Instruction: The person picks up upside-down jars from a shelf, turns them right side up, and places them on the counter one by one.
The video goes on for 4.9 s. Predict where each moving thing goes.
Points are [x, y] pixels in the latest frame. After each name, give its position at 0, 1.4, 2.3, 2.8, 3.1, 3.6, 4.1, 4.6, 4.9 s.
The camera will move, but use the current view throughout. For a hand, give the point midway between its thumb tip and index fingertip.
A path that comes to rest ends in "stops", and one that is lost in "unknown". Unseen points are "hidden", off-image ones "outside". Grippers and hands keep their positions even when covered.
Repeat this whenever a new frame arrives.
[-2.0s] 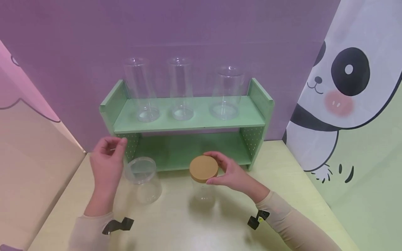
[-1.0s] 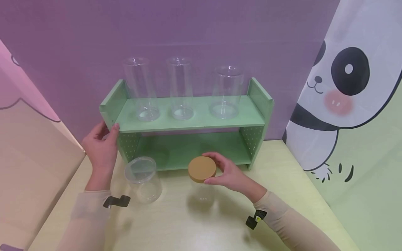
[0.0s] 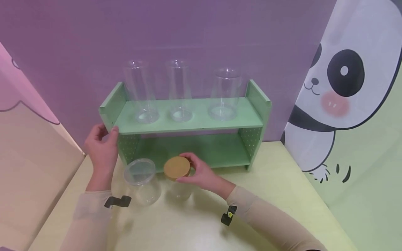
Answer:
small clear jar with tan lid: [178, 178] [169, 177] stops
right hand: [174, 166] [164, 166] [186, 154] [216, 130] [227, 111] [225, 101] stops

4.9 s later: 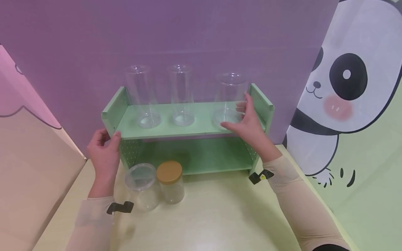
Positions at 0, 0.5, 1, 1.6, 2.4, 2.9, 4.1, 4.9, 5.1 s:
wide clear jar with clear lid: [229, 100] [232, 107] [228, 124] [217, 143] [204, 171] [203, 175] [204, 179] [202, 176] [200, 176]
left hand: [113, 131] [114, 131] [113, 131] [112, 130] [113, 130] [114, 129] [190, 163] [193, 162] [190, 161]
right hand: [227, 107] [227, 114] [224, 131] [214, 152] [204, 174] [202, 180] [203, 181] stops

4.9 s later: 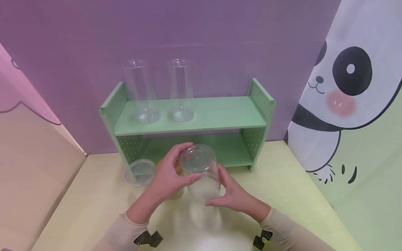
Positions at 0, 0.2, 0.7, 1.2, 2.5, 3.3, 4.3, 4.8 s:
wide clear jar with clear lid: [201, 173] [200, 172] [201, 170] [205, 170] [211, 178] [209, 184] [212, 180] [213, 179]
left hand: [192, 159] [189, 158] [177, 160] [178, 169] [197, 192] [203, 196] [147, 154] [107, 128]
right hand: [201, 179] [201, 179] [211, 173] [217, 162] [215, 161] [205, 170] [210, 164] [210, 163]

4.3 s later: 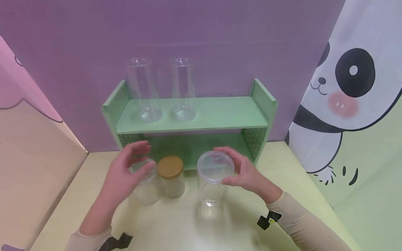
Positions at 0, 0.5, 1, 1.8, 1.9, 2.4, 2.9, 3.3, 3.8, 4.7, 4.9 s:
wide clear jar with clear lid: [214, 180] [214, 179] [214, 179] [204, 174] [203, 174] [200, 173] [198, 176] stops
left hand: [148, 153] [109, 126] [112, 119] stops
right hand: [211, 164] [212, 163] [211, 163] [202, 158] [200, 158] [197, 160] [194, 164] [194, 165] [194, 166] [198, 122] [191, 108]

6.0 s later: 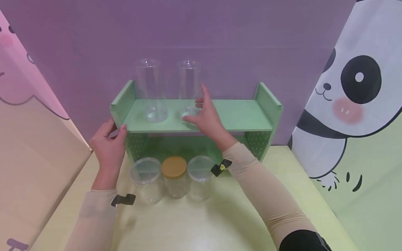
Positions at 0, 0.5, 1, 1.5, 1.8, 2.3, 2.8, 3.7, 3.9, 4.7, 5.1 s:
tall narrow clear jar: [190, 91] [193, 94] [199, 102] [203, 118] [206, 130] [211, 149] [210, 158] [207, 163] [204, 166] [202, 170] [200, 170]
left hand: [119, 121] [119, 121] [118, 120] [119, 121] [119, 120] [119, 120] [119, 120] [142, 134] [174, 142] [202, 152] [197, 154]
right hand: [187, 101] [189, 102] [193, 112] [198, 128] [202, 138] [206, 156] [205, 165] [204, 170] [202, 172] [198, 176] [201, 179]

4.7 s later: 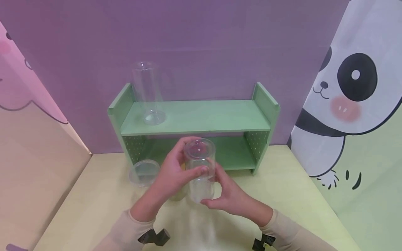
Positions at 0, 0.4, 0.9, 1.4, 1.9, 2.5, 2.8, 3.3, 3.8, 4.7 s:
tall narrow clear jar: [200, 171] [198, 171] [203, 168] [205, 168] [208, 168] [212, 175] [212, 179] [218, 179] [227, 174] [229, 172]
left hand: [200, 153] [194, 155] [180, 157] [178, 169] [186, 177] [197, 187] [200, 191] [170, 168] [109, 133] [117, 122]
right hand: [197, 177] [200, 180] [215, 171] [222, 164] [220, 151] [205, 161] [203, 165] [208, 162] [216, 157] [219, 154]

